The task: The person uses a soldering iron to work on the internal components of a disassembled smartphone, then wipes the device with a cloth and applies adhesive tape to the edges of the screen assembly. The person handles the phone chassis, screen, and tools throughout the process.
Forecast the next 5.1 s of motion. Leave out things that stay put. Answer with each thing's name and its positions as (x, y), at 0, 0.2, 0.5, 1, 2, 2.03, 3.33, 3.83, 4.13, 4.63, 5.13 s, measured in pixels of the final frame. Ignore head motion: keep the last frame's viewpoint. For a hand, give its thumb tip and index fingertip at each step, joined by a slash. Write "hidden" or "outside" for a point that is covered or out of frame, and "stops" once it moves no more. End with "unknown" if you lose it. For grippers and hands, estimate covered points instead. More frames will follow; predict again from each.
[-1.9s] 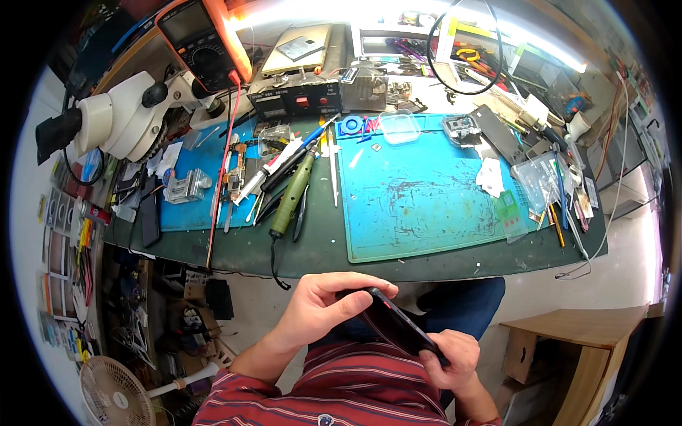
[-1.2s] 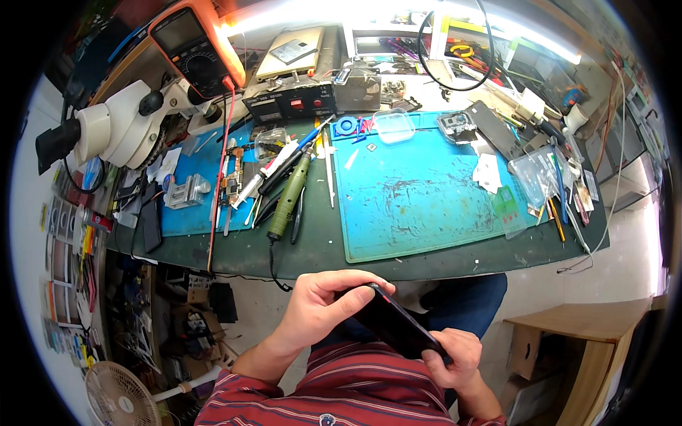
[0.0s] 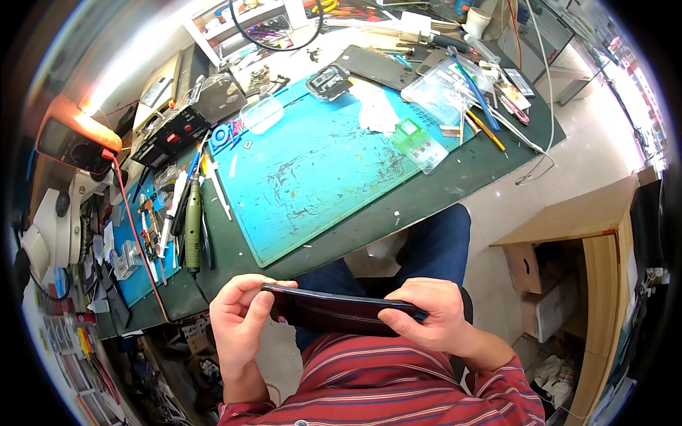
phone screen assembly with flex cable: (339, 313) (336, 314) (334, 319) (338, 312) (342, 318) (342, 317) (346, 285) (346, 286) (348, 278) (353, 275) (323, 264)
phone chassis frame: (341, 300) (340, 300) (338, 299) (336, 305) (339, 308) (339, 308) hidden hidden hidden hidden (314, 267)
left hand: (266, 295)/(270, 282) (266, 294)/(268, 282) (259, 299)/(256, 287) (302, 322)/(297, 301) (306, 317)/(303, 300) (306, 316)/(303, 298) (319, 289)/(309, 247) (318, 291)/(308, 246) (319, 290)/(305, 245) (316, 281)/(306, 248) (353, 293)/(308, 220)
right hand: (377, 317)/(386, 308) (374, 318)/(384, 309) (375, 317)/(382, 306) (382, 311)/(382, 297) (376, 317)/(380, 306) (376, 317)/(380, 306) (383, 292)/(371, 279) (386, 296)/(376, 279) (390, 296)/(383, 275) (391, 294)/(385, 275) (364, 310)/(351, 276)

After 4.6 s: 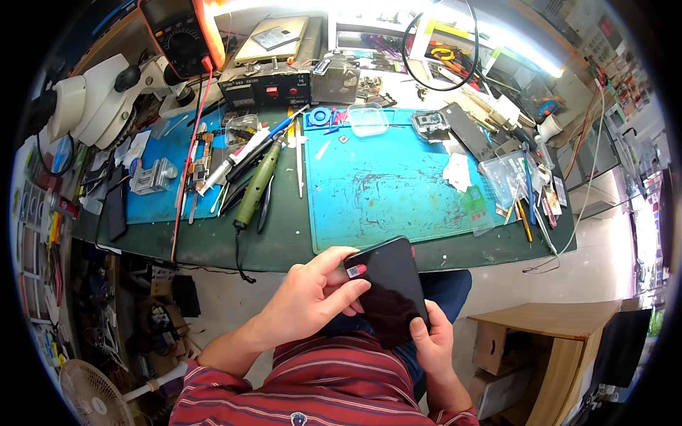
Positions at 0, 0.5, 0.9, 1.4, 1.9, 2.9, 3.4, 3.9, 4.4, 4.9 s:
phone screen assembly with flex cable: (388, 292) (376, 272) (372, 265) (360, 264) (312, 259) (328, 270) (388, 307) (391, 230) (382, 202) (355, 332)
phone chassis frame: hidden (381, 272) (378, 264) (396, 249) (430, 207) (368, 146) stops
left hand: (363, 285)/(360, 253) (391, 307)/(373, 230) (394, 303)/(380, 226) (375, 296)/(363, 223) (282, 244)/(334, 224) (315, 282)/(319, 238) (358, 342)/(391, 274) (366, 260)/(381, 203) (362, 230)/(366, 173) (339, 364)/(333, 296)
right hand: (410, 320)/(406, 303) (396, 324)/(397, 292) (393, 327)/(394, 269) (409, 304)/(411, 255) (457, 221)/(436, 206) (387, 157)/(397, 151) (406, 305)/(397, 290) (446, 268)/(451, 254) (458, 259)/(458, 245) (416, 257)/(424, 246)

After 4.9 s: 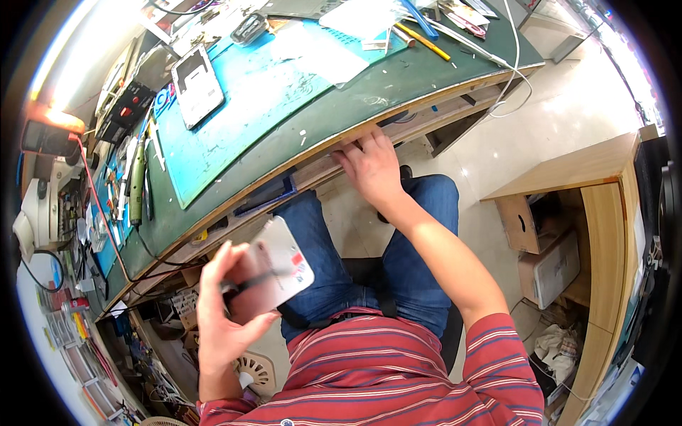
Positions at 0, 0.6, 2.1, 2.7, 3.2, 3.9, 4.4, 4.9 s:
phone screen assembly with flex cable: (266, 272) (248, 253) (229, 154) stops
large grey adhesive tape roll: hidden hidden hidden hidden (412, 255) (304, 242) (347, 231) (345, 254)
thin tape core ring: hidden hidden hidden hidden (488, 189) (450, 217) (484, 193) hidden
left hand: (273, 314)/(225, 243) (259, 294)/(210, 236) (259, 159)/(283, 140) (250, 146)/(276, 129) (389, 263)/(395, 229) (303, 233)/(296, 242) (339, 241)/(340, 231) (324, 258)/(323, 249)
right hand: (340, 158)/(339, 142) (358, 184)/(366, 181) (363, 164)/(365, 143) (393, 151)/(375, 140) (429, 257)/(435, 247) (440, 223)/(445, 229) (474, 196)/(473, 195) (382, 148)/(386, 141)

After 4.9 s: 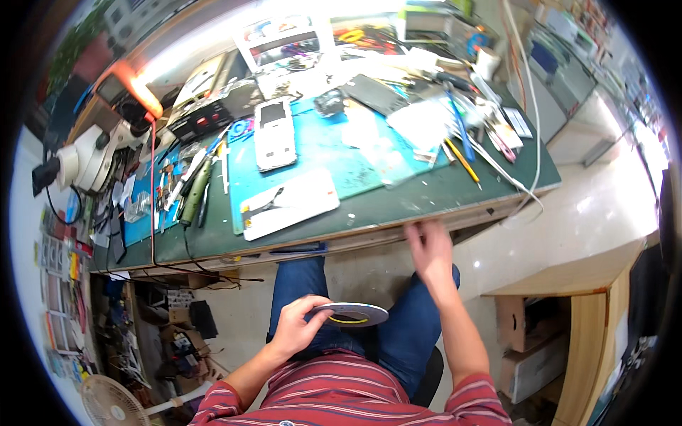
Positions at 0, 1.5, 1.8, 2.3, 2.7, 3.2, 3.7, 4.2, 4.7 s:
phone screen assembly with flex cable: (290, 204) (290, 204) (290, 204) (290, 204) (290, 204) (290, 204) (295, 205) (312, 214) (308, 281)
large grey adhesive tape roll: (350, 313) (400, 289) (401, 294) (404, 310) (425, 308) (470, 212) (426, 150) stops
left hand: (331, 311)/(332, 304) (359, 271)/(371, 278) (358, 273)/(372, 274) (363, 291)/(386, 282) (377, 300)/(392, 297) (343, 299)/(348, 303) (271, 237)/(259, 189) (291, 269)/(255, 201) (272, 247)/(284, 234)
right hand: (407, 237)/(411, 232) (422, 267)/(422, 259) (421, 277)/(421, 266) (429, 286)/(430, 275) (454, 281)/(453, 270) (502, 186)/(492, 182) (412, 178)/(416, 174) (314, 231)/(314, 216) (318, 277)/(310, 263)

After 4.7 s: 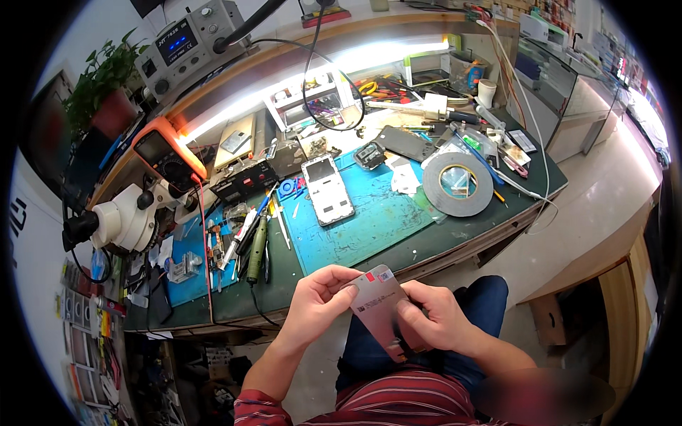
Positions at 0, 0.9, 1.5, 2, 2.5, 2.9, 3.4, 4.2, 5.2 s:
phone screen assembly with flex cable: (388, 312) (387, 313) (388, 305) (443, 283) (431, 299) (422, 302) (431, 303) (448, 304) (447, 319)
clear protective film: hidden hidden hidden hidden hidden hidden (424, 299) (397, 313) (401, 325)
left hand: (354, 288)/(361, 276) (366, 282)/(373, 272) (364, 275)/(364, 269) (373, 289)/(373, 285) (406, 288)/(410, 281) (400, 273)/(402, 274) (401, 280)/(404, 280) (369, 283)/(367, 286) (405, 309)/(404, 302)
right hand: (400, 305)/(389, 295) (396, 310)/(393, 289) (396, 309)/(393, 284) (457, 271)/(445, 255) (438, 280)/(432, 251) (425, 292)/(423, 257) (447, 289)/(412, 269) (444, 308)/(425, 281) (438, 326)/(433, 312)

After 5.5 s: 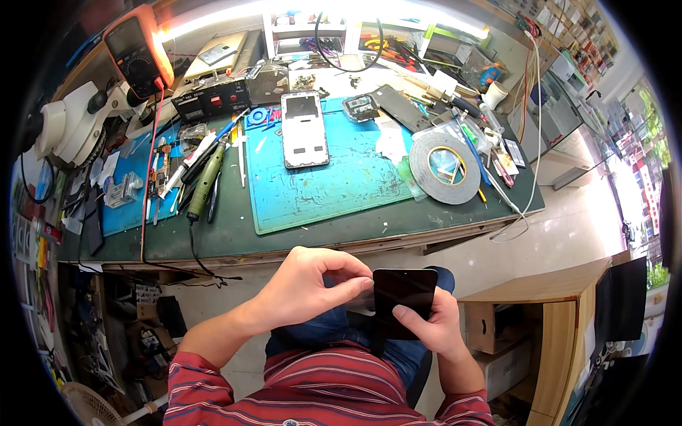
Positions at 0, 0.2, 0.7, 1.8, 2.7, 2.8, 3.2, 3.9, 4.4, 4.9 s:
phone screen assembly with flex cable: (404, 304) (404, 303) (398, 315) (419, 303) (421, 308) (429, 307) (456, 305) (475, 295) (444, 324) (435, 351)
clear protective film: (357, 299) (353, 299) (372, 316) hidden (353, 320) (336, 307) (330, 315) hidden hidden hidden
left hand: (364, 285)/(366, 278) (362, 283)/(365, 278) (374, 304)/(378, 297) (366, 339)/(379, 332) (350, 299)/(359, 291) (326, 288)/(337, 280) (325, 291)/(329, 286) (411, 262)/(412, 262) (443, 298)/(455, 290) (428, 311)/(442, 308)
right hand: (394, 312)/(391, 291) (395, 311)/(392, 288) (404, 312)/(393, 290) (398, 342)/(388, 341) (402, 347)/(396, 346) (410, 341)/(407, 339) (447, 306)/(454, 306) (492, 285)/(491, 280) (449, 300)/(451, 289) (442, 317)/(427, 303)

